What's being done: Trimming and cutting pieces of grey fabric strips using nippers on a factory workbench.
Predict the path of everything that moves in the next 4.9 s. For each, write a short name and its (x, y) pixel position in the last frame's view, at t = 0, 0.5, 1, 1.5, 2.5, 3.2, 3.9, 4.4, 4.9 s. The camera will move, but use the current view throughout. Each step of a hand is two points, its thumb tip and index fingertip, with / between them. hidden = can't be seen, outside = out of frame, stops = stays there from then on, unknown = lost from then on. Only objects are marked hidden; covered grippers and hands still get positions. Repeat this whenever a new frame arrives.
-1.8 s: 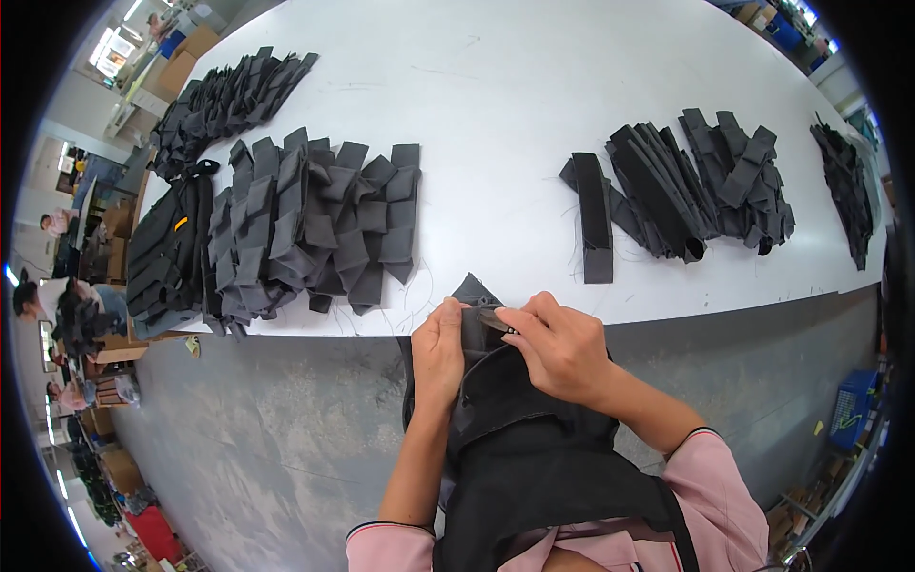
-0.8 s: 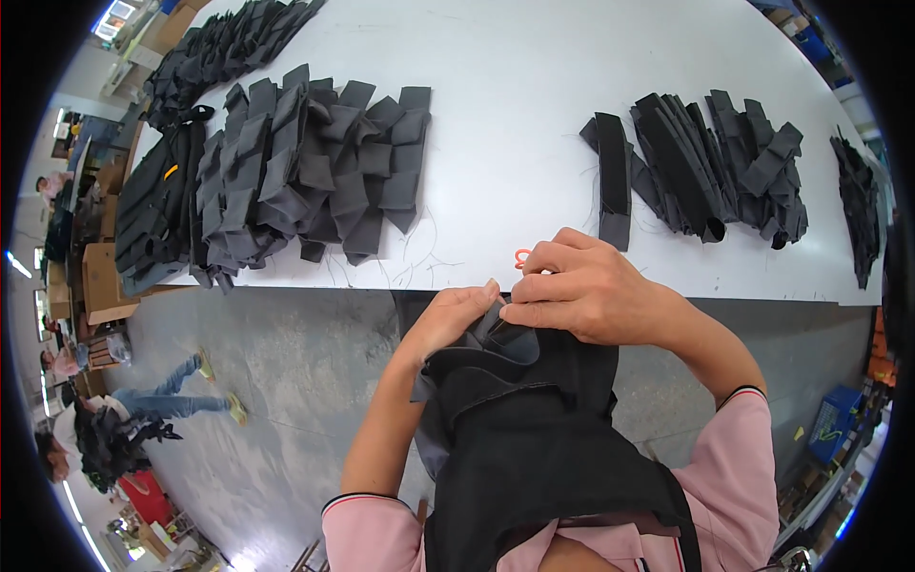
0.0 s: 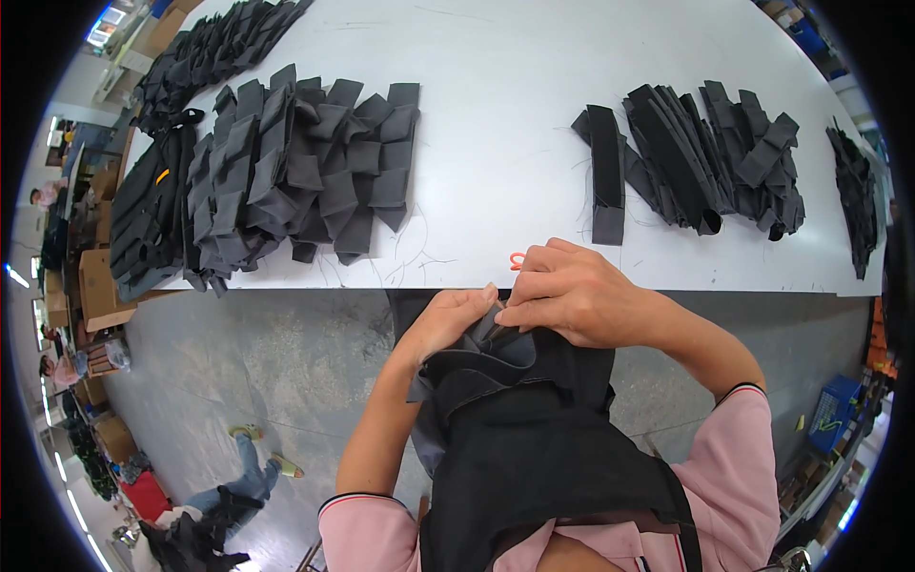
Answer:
grey looped fabric strip: (480, 347) (489, 313) (501, 271) (461, 266) (440, 248) (444, 258) (445, 256) (446, 260) (456, 269)
black thread nippers with orange loop: (502, 325) (542, 307) (542, 296) (521, 312) (509, 319) (516, 341) (505, 331) (491, 309) (536, 314)
left hand: (490, 282)/(503, 314) (474, 277)/(488, 296) (499, 322)/(483, 274) (482, 308)/(442, 271) (421, 259)/(464, 243) (413, 259)/(455, 239) (421, 267)/(463, 243) (434, 280)/(462, 258) (430, 279)/(456, 262)
right hand: (529, 319)/(508, 317) (540, 325)/(525, 299) (525, 298)/(516, 287) (531, 327)/(524, 298) (496, 332)/(501, 308) (526, 347)/(523, 329) (520, 340)/(522, 320) (503, 318)/(497, 299) (529, 319)/(536, 299)

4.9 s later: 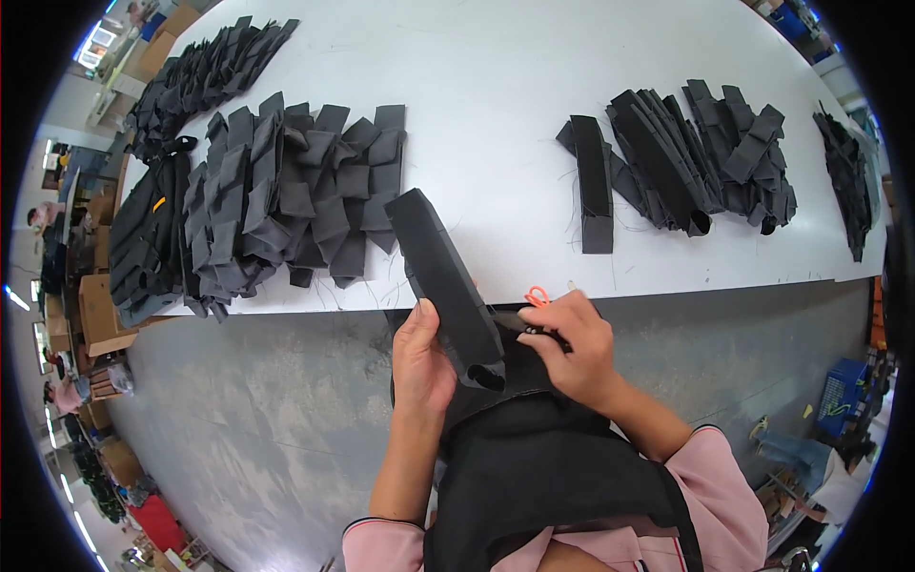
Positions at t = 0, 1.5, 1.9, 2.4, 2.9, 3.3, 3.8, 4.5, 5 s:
grey looped fabric strip: (449, 287) (433, 314) (439, 315) (444, 314) (447, 312) (442, 307) (449, 308) (461, 324) (475, 325)
black thread nippers with orange loop: (529, 327) (464, 362) (459, 365) (467, 366) (481, 362) (507, 352) (532, 328) (524, 296) (497, 303)
left hand: (423, 299)/(449, 281) (435, 315)/(448, 342) (443, 317)/(455, 345) (453, 319)/(461, 347) (422, 304)/(456, 334) (415, 309)/(462, 314) (435, 311)/(464, 298) (447, 324)/(469, 313) (466, 326)/(482, 311)
right hand: (523, 332)/(528, 313) (471, 367)/(466, 349) (466, 371)/(461, 352) (470, 374)/(464, 354) (490, 371)/(480, 349) (506, 362)/(505, 338) (516, 343)/(523, 313) (519, 306)/(515, 284) (503, 311)/(494, 288)

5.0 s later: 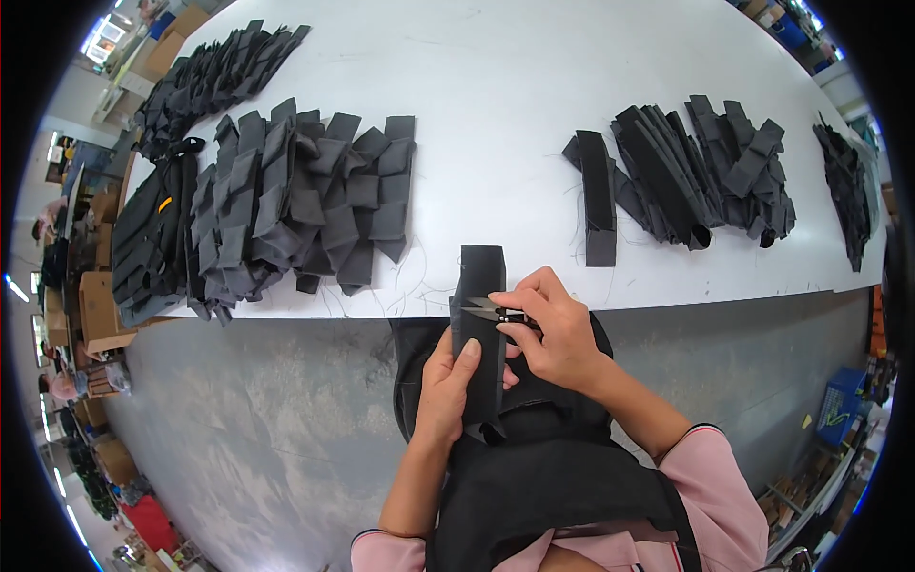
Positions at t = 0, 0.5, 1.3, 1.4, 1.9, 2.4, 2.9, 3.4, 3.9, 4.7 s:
grey looped fabric strip: (482, 335) (497, 349) (478, 367) (478, 370) (485, 375) (481, 328) (482, 324) (487, 325) (489, 348) (486, 346)
black thread nippers with orange loop: (503, 313) (533, 273) (527, 297) (526, 297) (535, 291) (539, 275) (544, 306) (543, 293) (534, 289) (521, 325)
left hand: (473, 336)/(488, 321) (488, 345)/(501, 315) (453, 322)/(492, 292) (456, 323)/(495, 295) (475, 331)/(501, 300) (504, 340)/(492, 296) (503, 331)/(484, 289) (512, 336)/(484, 286) (494, 331)/(501, 327) (497, 336)/(497, 326)
right hand: (509, 321)/(501, 298) (505, 289)/(500, 280) (527, 308)/(528, 285) (529, 307)/(524, 286) (535, 301)/(533, 284) (520, 291)/(512, 290) (539, 316)/(543, 291) (519, 298)/(523, 290) (524, 295)/(525, 284) (528, 331)/(527, 316)

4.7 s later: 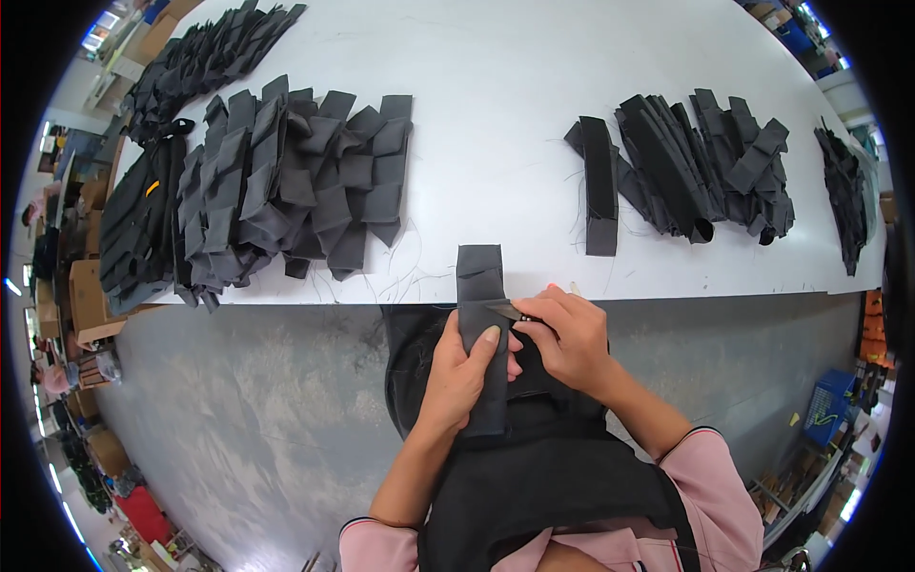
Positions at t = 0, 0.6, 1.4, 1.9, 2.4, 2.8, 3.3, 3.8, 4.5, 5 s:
grey looped fabric strip: (483, 336) (478, 304) (481, 328) (484, 339) (486, 365) (488, 374) (496, 381) (497, 378) (470, 321) (457, 322)
black thread nippers with orange loop: (520, 315) (501, 314) (523, 344) (506, 323) (505, 344) (505, 349) (511, 356) (510, 347) (517, 345) (510, 349)
left hand: (496, 326)/(494, 315) (490, 323)/(480, 308) (488, 325)/(483, 322) (488, 347)/(494, 341) (495, 365)/(496, 363) (497, 372)/(504, 370) (500, 382)/(509, 378) (499, 383)/(508, 372) (472, 340)/(474, 309) (466, 341)/(460, 310)
right hand: (527, 321)/(527, 306) (510, 325)/(505, 300) (518, 348)/(506, 330) (510, 331)/(501, 301) (519, 349)/(507, 330) (524, 353)/(509, 337) (528, 361)/(505, 346) (527, 356)/(505, 338) (527, 353)/(524, 332) (517, 359)/(516, 335)

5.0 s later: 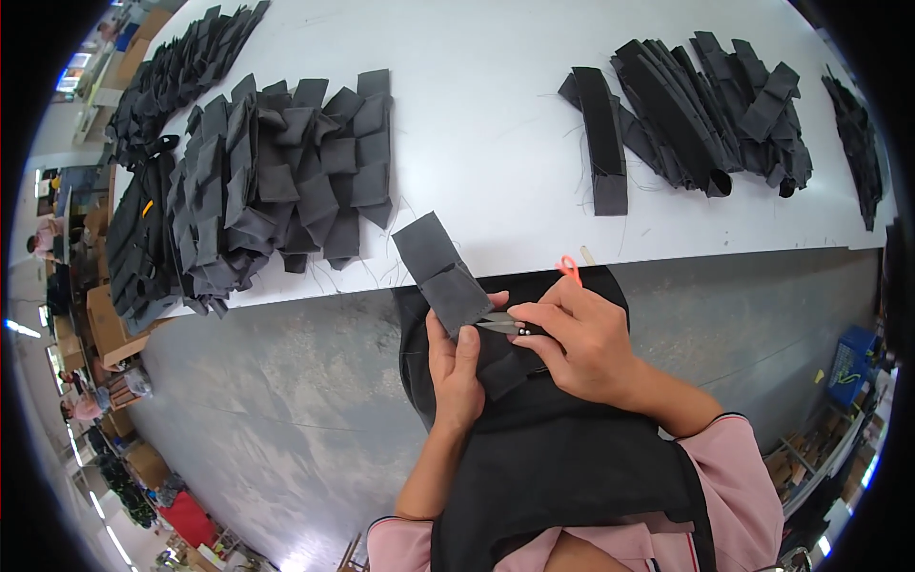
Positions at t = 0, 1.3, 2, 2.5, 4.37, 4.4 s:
grey looped fabric strip: (459, 302) (462, 307) (464, 308) (467, 310) (483, 336) (483, 336)
black thread nippers with orange loop: (518, 327) (519, 328) (512, 334) (518, 335) (478, 306) (480, 306)
left hand: (470, 323)/(462, 288) (477, 334)/(456, 287) (478, 337)/(452, 290) (480, 338)/(463, 294) (506, 339)/(492, 324) (505, 339)/(490, 325)
right hand: (527, 337)/(522, 312) (517, 341)/(517, 317) (516, 347)/(514, 323) (524, 348)/(522, 324) (468, 316)/(481, 308) (468, 316)/(481, 309)

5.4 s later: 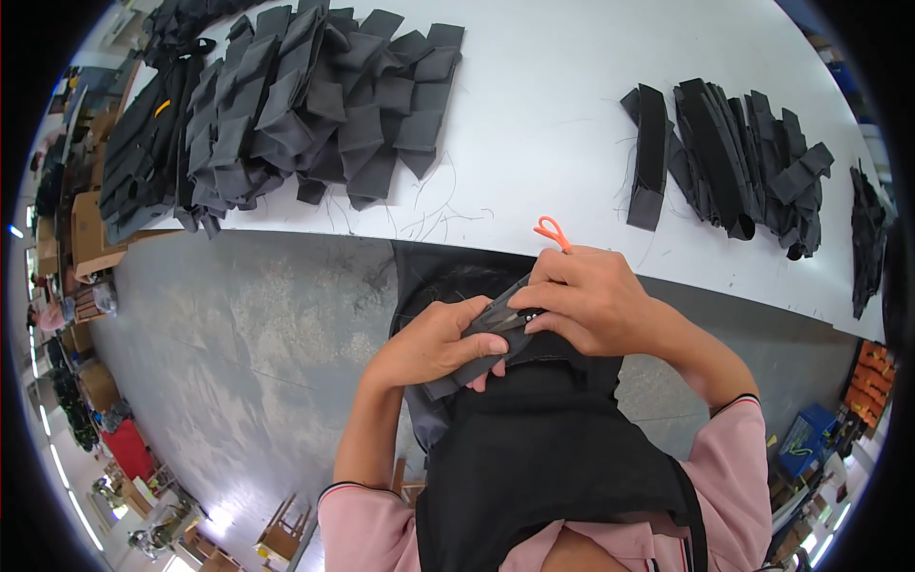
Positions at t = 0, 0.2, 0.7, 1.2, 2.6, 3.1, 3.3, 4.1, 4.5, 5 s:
grey looped fabric strip: (493, 332) (494, 331) (495, 337) (498, 342) (511, 313) (514, 318) (509, 291) (485, 273) stops
black thread nippers with orange loop: (520, 319) (521, 318) (526, 323) (536, 317) (546, 315) (534, 322) (573, 303) (522, 297) (529, 292) (550, 261)
left hand: (511, 340)/(506, 338) (514, 341)/(506, 337) (515, 348)/(503, 344) (512, 354)/(501, 354) (519, 328)/(512, 325) (519, 333)/(517, 333) (511, 306)/(513, 301) (469, 265)/(494, 264) (476, 258)/(498, 260) (482, 279)/(493, 271)
right hand: (537, 326)/(526, 302) (540, 326)/(530, 308) (541, 328)/(531, 309) (543, 329)/(534, 302) (559, 328)/(555, 305) (551, 325)/(539, 308) (565, 317)/(566, 294) (531, 305)/(528, 283) (536, 303)/(538, 283) (553, 273)/(561, 250)

